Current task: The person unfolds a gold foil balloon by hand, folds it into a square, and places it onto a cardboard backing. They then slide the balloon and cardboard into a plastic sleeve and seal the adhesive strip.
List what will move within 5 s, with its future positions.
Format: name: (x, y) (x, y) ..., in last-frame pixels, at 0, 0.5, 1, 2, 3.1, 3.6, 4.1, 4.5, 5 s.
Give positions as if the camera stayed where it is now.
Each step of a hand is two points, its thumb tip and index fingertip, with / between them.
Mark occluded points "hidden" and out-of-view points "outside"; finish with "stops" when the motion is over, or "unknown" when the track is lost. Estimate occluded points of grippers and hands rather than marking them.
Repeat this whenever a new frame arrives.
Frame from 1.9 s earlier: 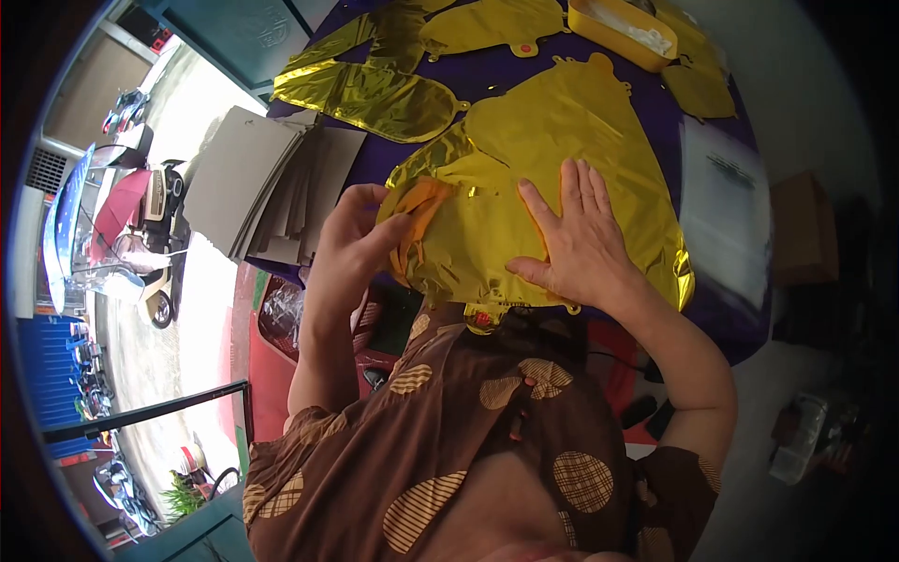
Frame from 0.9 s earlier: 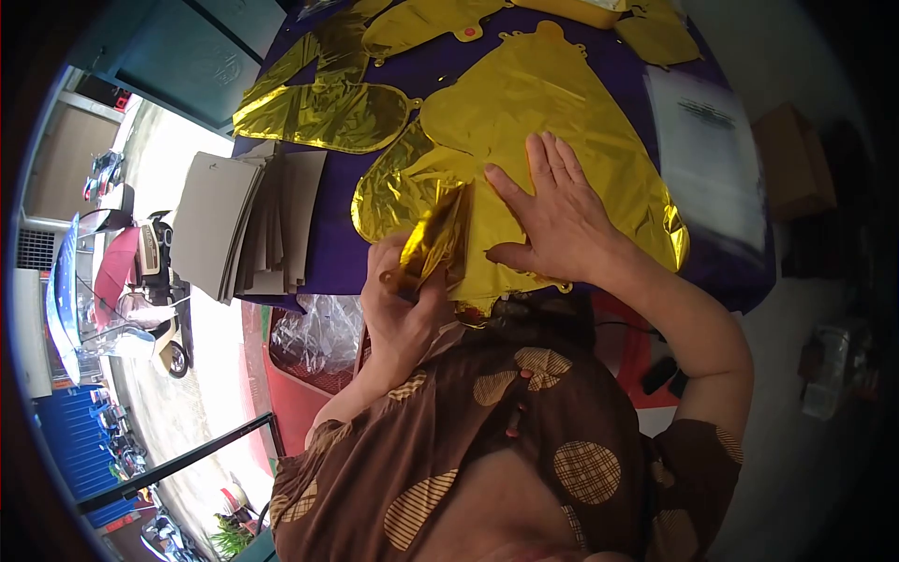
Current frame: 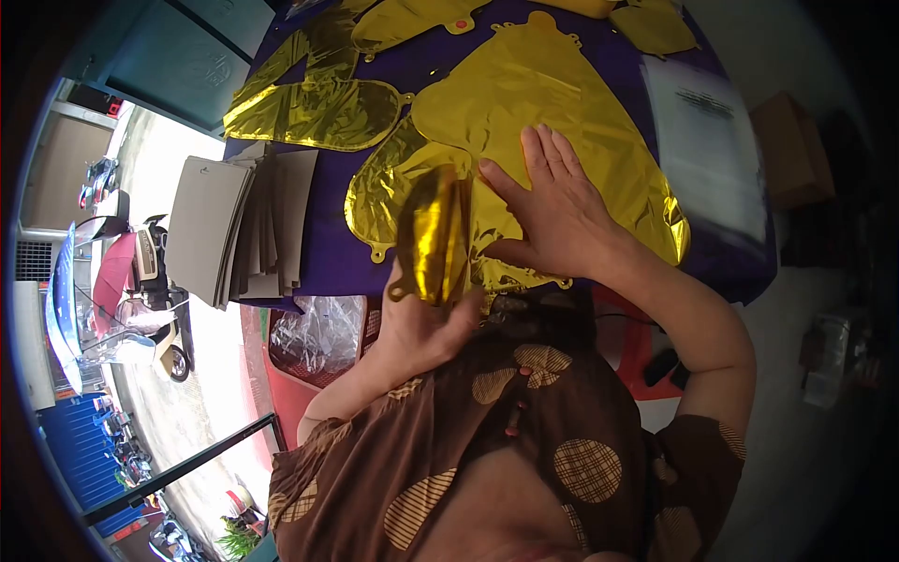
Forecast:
gold foil balloon: (514, 162) (515, 159) (515, 159) (501, 154) (524, 157) (539, 156) (558, 160) (556, 161) (549, 159)
left hand: (474, 297)/(458, 237) (425, 243)/(448, 212) (461, 251)/(480, 221) (467, 253)/(480, 224) (372, 168)/(356, 169) (397, 130)/(389, 135) (454, 93)/(464, 90) (502, 132)/(501, 77) (518, 157)/(514, 89)
right hand: (492, 245)/(487, 158) (512, 222)/(485, 158) (508, 222)/(484, 156) (501, 203)/(512, 126) (488, 211)/(503, 135) (486, 209)/(502, 136) (496, 220)/(496, 142) (503, 226)/(490, 149) (503, 228)/(503, 139)

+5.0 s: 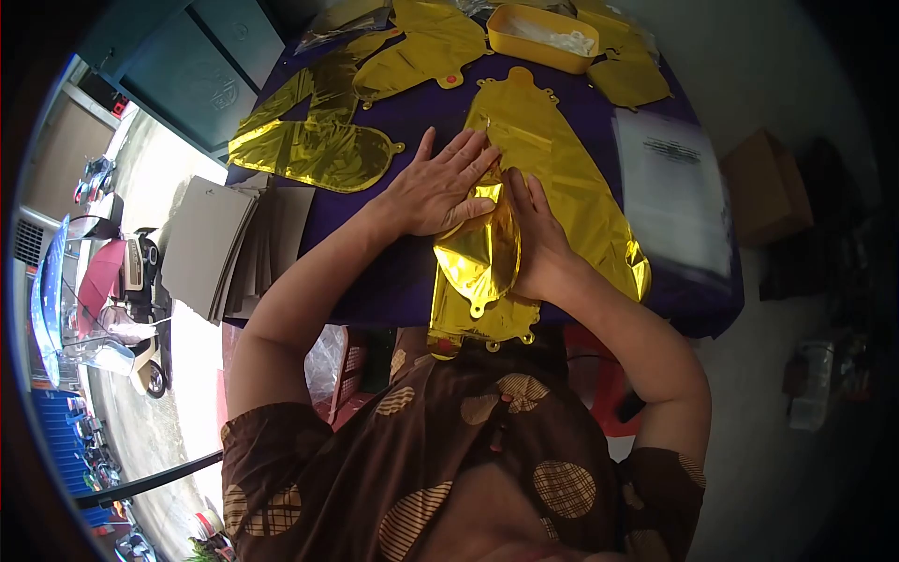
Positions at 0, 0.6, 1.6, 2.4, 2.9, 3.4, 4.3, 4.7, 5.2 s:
gold foil balloon: (520, 208) (511, 207) (507, 209) (517, 219) (517, 226) (518, 213) (502, 209) stops
left hand: (492, 206)/(492, 144) (493, 231)/(492, 149) (494, 239)/(492, 152) (491, 242)/(492, 152) (489, 243)/(495, 152) (489, 245)/(493, 153) (470, 222)/(491, 153) (470, 211)/(492, 152) (477, 192)/(489, 135)
right hand: (477, 270)/(480, 190) (523, 219)/(510, 190) (497, 101)/(504, 105) (371, 374)/(382, 371) (638, 275)/(639, 270) (637, 269)/(640, 276) (589, 184)/(580, 179) (524, 227)/(543, 166) (520, 237)/(532, 175)

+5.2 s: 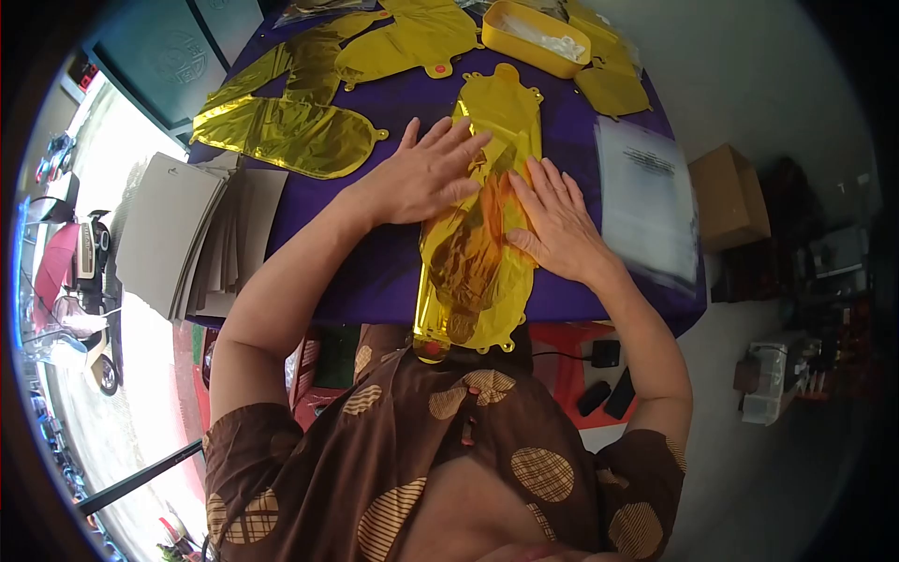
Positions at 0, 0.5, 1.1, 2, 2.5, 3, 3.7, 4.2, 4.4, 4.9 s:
left hand: (464, 187)/(482, 131) (411, 196)/(441, 186) (422, 210)/(449, 189) (431, 194)/(461, 178) (428, 199)/(466, 193) (423, 213)/(460, 215) (417, 215)/(456, 219) (407, 212)/(454, 220) (417, 225)/(443, 216) (433, 232)/(457, 218)
right hand: (504, 236)/(518, 175) (542, 207)/(545, 169) (529, 228)/(534, 182) (527, 229)/(529, 182) (527, 229)/(529, 183) (523, 236)/(530, 182) (526, 336)/(524, 265) (500, 305)/(498, 280) (537, 245)/(545, 267) (577, 277)/(570, 247)

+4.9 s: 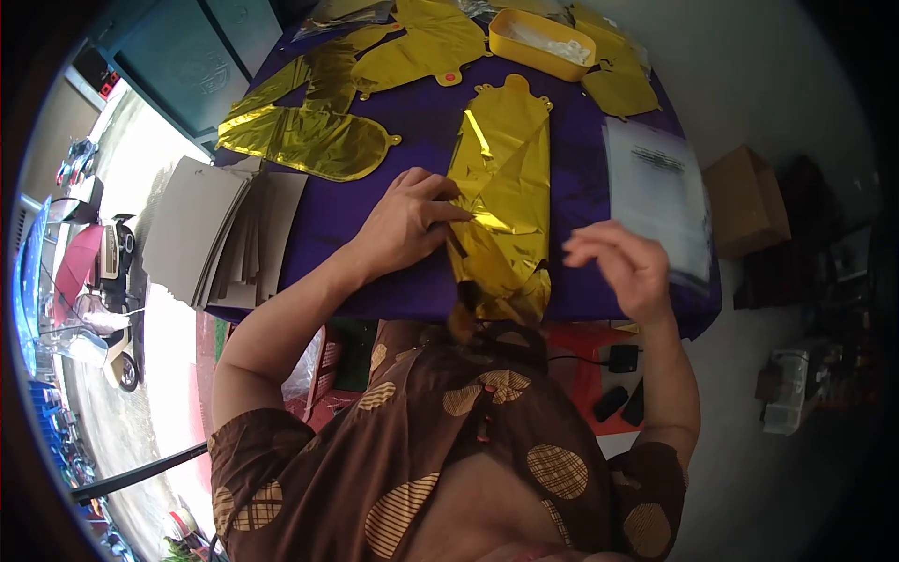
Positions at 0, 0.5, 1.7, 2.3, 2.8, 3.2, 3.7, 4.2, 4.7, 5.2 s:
gold foil balloon: (503, 204) (498, 218) (492, 171) (504, 178) stops
left hand: (442, 229)/(465, 216) (433, 255)/(460, 239) (437, 213)/(428, 172) (507, 216)/(485, 142) (522, 249)/(504, 162) (521, 249)/(502, 160) (521, 247)/(503, 157) (522, 250)/(524, 182) unknown
right hand: (579, 269)/(571, 239) (546, 269)/(543, 260) (535, 231)/(556, 178) (533, 241)/(557, 187) (540, 239)/(561, 192) (575, 221)/(558, 188) (581, 213)/(556, 185) (579, 205)/(552, 186) (557, 170)/(544, 154) (550, 154)/(557, 131)

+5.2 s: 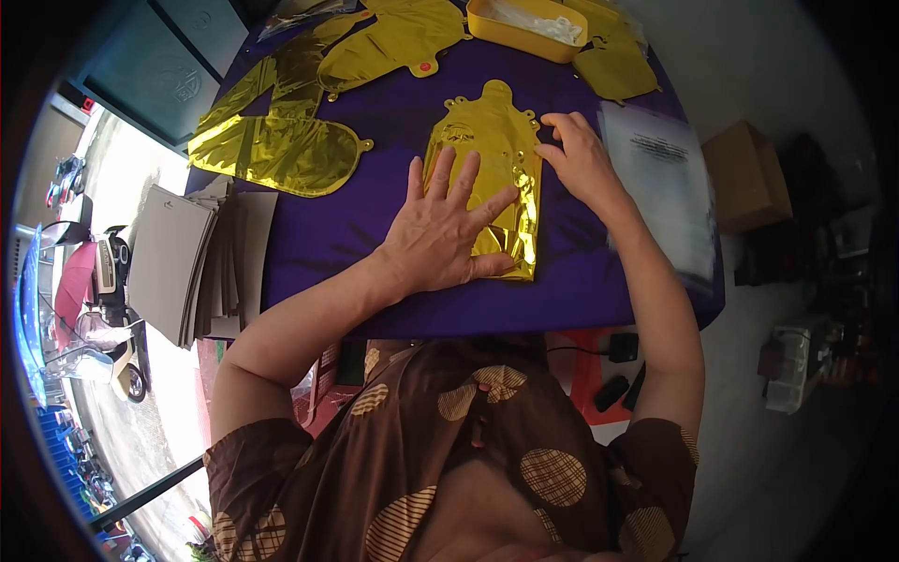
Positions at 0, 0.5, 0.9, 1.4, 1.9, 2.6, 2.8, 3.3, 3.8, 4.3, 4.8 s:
gold foil balloon: (489, 187) (488, 192) (490, 287) (482, 345) (468, 368) (463, 365) (463, 365) (459, 366) (461, 367) (453, 411) (451, 415)
left hand: (510, 263)/(513, 188) (509, 264)/(510, 190) (511, 361)/(515, 290) (389, 384)/(392, 358) (423, 369)/(436, 353) (422, 375)/(435, 356) (422, 375)/(435, 357) (416, 367)/(433, 354) (414, 360)/(429, 353) (412, 366)/(423, 373) (417, 384)/(434, 377)
right hand: (540, 148)/(547, 121) (565, 155)/(566, 159) (537, 356)/(523, 361) (517, 394)/(500, 392) (541, 372)/(508, 384) (511, 355)/(506, 372) (514, 363)/(507, 374) (500, 370)/(492, 373) (502, 370)/(491, 371) (506, 372)/(497, 384) (513, 378)/(490, 393)

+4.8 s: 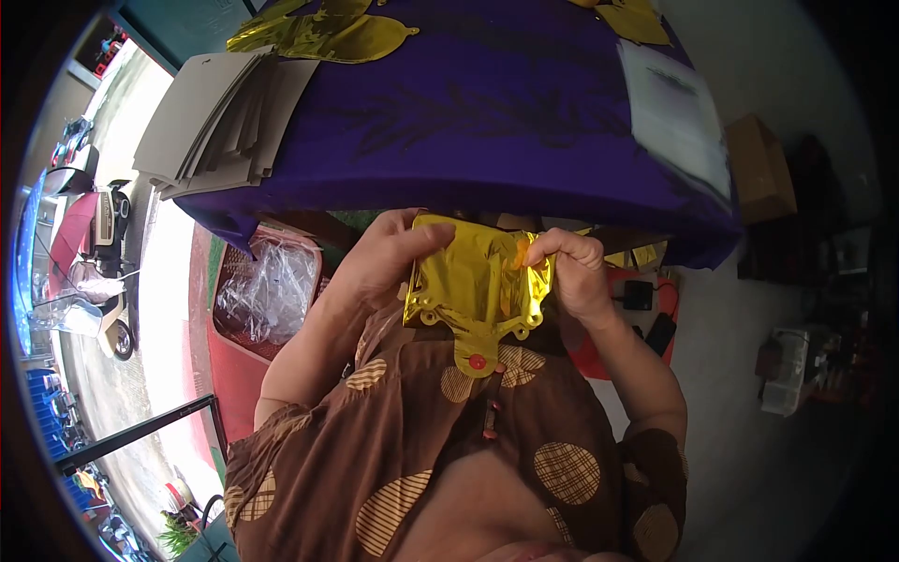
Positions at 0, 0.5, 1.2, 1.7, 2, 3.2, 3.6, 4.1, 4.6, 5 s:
gold foil balloon: (479, 281) (480, 273) (507, 235) (498, 257) (505, 225) (504, 94) (515, 87) (521, 97) (543, 71) (609, 127)
left hand: (448, 218)/(464, 228) (448, 226)/(463, 224) (460, 180)/(479, 178) (497, 202)/(485, 191) (485, 137)/(480, 144) (463, 97)/(479, 99) (489, 101)/(498, 102) (498, 112)/(512, 114) (376, 80)/(369, 60) (181, 166)/(166, 161)
right hand: (549, 248)/(525, 258) (537, 236)/(521, 255) (556, 213)/(544, 226) (547, 231)/(541, 248) (552, 200)/(547, 220) (618, 171)/(614, 153) (534, 194)/(531, 169) (540, 154)/(534, 129) (614, 105)/(607, 92) (652, 129)/(648, 133)

